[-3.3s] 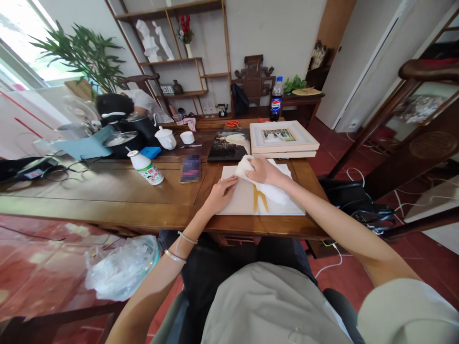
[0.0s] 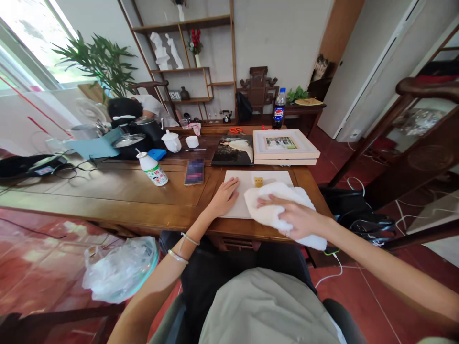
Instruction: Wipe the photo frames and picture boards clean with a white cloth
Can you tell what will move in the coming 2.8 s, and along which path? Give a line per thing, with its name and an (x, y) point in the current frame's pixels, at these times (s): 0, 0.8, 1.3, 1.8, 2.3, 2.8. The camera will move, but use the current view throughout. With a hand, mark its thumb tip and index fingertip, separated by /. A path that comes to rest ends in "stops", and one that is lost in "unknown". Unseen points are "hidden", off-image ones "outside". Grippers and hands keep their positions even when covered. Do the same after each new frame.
white cloth: (283, 210) (277, 210) (272, 186) (270, 192) (259, 215) (266, 180)
left hand: (237, 193)/(243, 182) (237, 192)/(242, 182) (237, 193)/(243, 182) (238, 192)/(242, 182) (234, 183)/(240, 179) (238, 192)/(243, 182)
right hand: (281, 228)/(278, 228) (274, 230)/(266, 232) (267, 202)/(253, 196) (262, 202)/(249, 196) (242, 240)/(233, 234) (250, 175)/(246, 173)

